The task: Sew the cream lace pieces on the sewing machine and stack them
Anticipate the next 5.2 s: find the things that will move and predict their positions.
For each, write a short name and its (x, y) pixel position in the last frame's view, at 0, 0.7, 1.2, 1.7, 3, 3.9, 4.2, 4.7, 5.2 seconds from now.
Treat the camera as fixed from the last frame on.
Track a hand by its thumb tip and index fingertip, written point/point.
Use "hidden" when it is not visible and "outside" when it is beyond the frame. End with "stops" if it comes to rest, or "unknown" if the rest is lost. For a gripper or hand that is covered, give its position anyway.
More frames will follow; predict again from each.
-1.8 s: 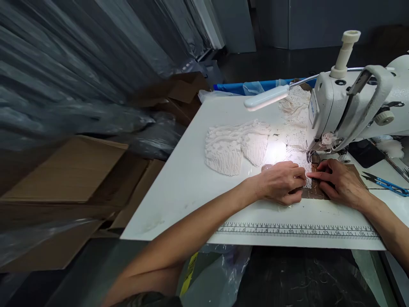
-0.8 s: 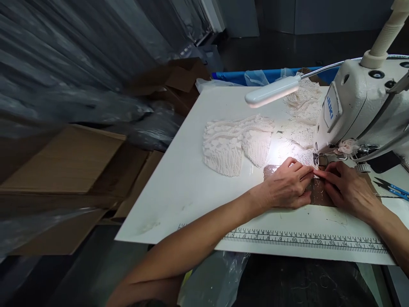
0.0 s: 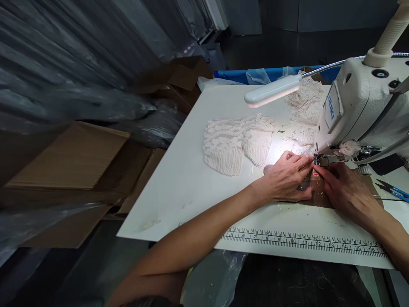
cream lace piece: (302, 153) (300, 149) (299, 141) stops
cream lace piece: hidden hidden hidden hidden (321, 211) (327, 186) (310, 199) (299, 192) (296, 191)
left hand: (314, 186)/(312, 167) (314, 185)/(313, 161) (313, 143)/(315, 137) (315, 118)/(315, 105) (312, 182)/(312, 180) (312, 203)/(312, 191) (314, 198)/(303, 162) (294, 183)/(292, 164) (292, 180)/(289, 163)
right hand: (325, 179)/(313, 168) (329, 177)/(324, 163) (329, 180)/(325, 166) (331, 182)/(323, 169) (315, 223)/(322, 227) (339, 179)/(341, 180) (311, 191)/(304, 179) (321, 187)/(309, 176) (329, 183)/(315, 173)

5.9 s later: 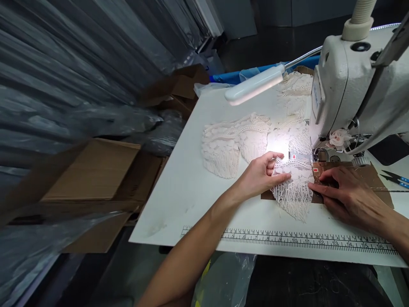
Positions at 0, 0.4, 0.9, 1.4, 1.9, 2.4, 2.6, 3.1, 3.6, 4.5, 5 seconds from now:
cream lace piece: (293, 186) (294, 187) (294, 187) (298, 185) (299, 186) (302, 178) (302, 177) (303, 177) (303, 179) (305, 170) (303, 164)
left hand: (291, 176)/(285, 158) (290, 176)/(285, 158) (289, 165)/(285, 152) (307, 188)/(312, 176) (311, 189)/(309, 169) (312, 176)/(310, 163) (313, 175)/(310, 162) (312, 176)/(312, 161) (312, 174)/(310, 165) (311, 167)/(309, 157) (304, 151)/(307, 144)
right hand: (325, 193)/(307, 187) (325, 192)/(307, 186) (323, 193)/(307, 187) (323, 193)/(308, 187) (324, 192)/(308, 186) (326, 183)/(309, 176) (326, 182)/(310, 177) (327, 182)/(311, 176) (326, 182)/(311, 176) (322, 173)/(311, 163) (326, 177)/(312, 169)

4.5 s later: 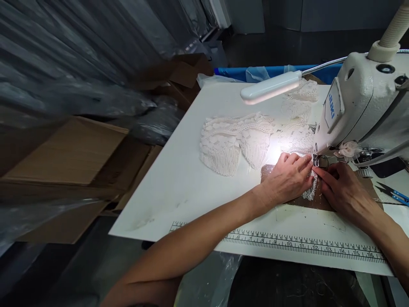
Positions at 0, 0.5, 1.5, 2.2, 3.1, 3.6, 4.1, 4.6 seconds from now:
cream lace piece: (305, 175) (304, 170) (305, 179) (308, 177) (307, 173) (306, 172) (305, 167) (305, 161)
left hand: (312, 173)/(310, 162) (306, 157)/(309, 150) (313, 183)/(307, 181) (310, 186)/(309, 186) (311, 186)/(309, 189) (309, 201)/(305, 194) (308, 200)/(305, 190) (309, 197)/(307, 184)
right hand: (321, 179)/(311, 169) (326, 184)/(312, 175) (319, 187)/(318, 191) (326, 200)/(312, 193) (326, 182)/(315, 172) (326, 185)/(313, 177) (324, 182)/(314, 173) (326, 183)/(311, 173)

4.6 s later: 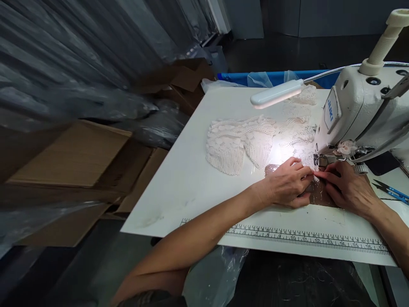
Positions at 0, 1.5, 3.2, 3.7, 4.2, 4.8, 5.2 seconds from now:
cream lace piece: (305, 160) (301, 148) (302, 144) stops
cream lace piece: hidden hidden (262, 143) (273, 153) (295, 186) (304, 229) (315, 191)
left hand: (310, 193)/(307, 182) (314, 186)/(309, 168) (263, 144)/(258, 147) (278, 157)/(273, 165) (288, 162)/(284, 159) (308, 213)/(299, 200) (300, 173)/(294, 165)
right hand: (325, 181)/(311, 172) (339, 158)/(330, 168) unknown

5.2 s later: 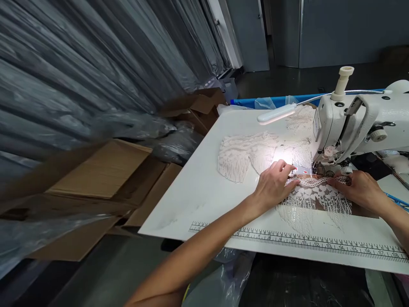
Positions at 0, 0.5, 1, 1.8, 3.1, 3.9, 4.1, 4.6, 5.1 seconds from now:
cream lace piece: (313, 195) (307, 197) (299, 198) (296, 198) (292, 198) (299, 199) (301, 188) stops
left hand: (298, 178)/(293, 172) (311, 209)/(304, 182) (301, 191)/(295, 173) (295, 190)/(292, 175) (287, 184)/(287, 174) (305, 194)/(306, 184) (309, 186)/(309, 178) (308, 183)/(309, 174) (309, 182)/(310, 173)
right hand: (328, 177)/(334, 184) (308, 187)/(308, 182) (315, 187)/(306, 179) (319, 193)/(309, 187) (317, 202)/(304, 197) (318, 202)/(305, 197) (320, 194)/(308, 188) (322, 192)/(310, 185) (322, 190)/(311, 184)

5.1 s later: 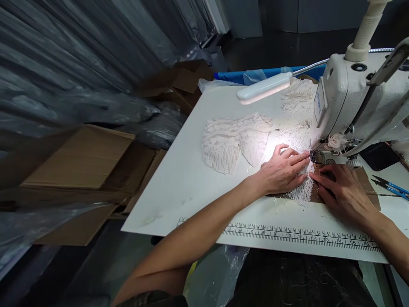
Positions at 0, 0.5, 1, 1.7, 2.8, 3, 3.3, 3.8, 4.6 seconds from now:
cream lace piece: (300, 177) (300, 177) (299, 177) (303, 169) stops
left hand: (307, 174)/(309, 163) (306, 174)/(307, 168) (306, 173)/(308, 165) (309, 173)/(309, 164) (306, 180)/(299, 180) (305, 174)/(301, 178) (308, 178)/(305, 176) (307, 175)/(303, 179) (310, 178)/(308, 179)
right hand: (322, 183)/(309, 176) (320, 182)/(308, 175) (320, 181)/(308, 175) (320, 176)/(309, 166) (334, 180)/(321, 171) (317, 183)/(312, 173) (317, 173)/(315, 175) (312, 184)/(309, 180) (318, 190)/(306, 187)

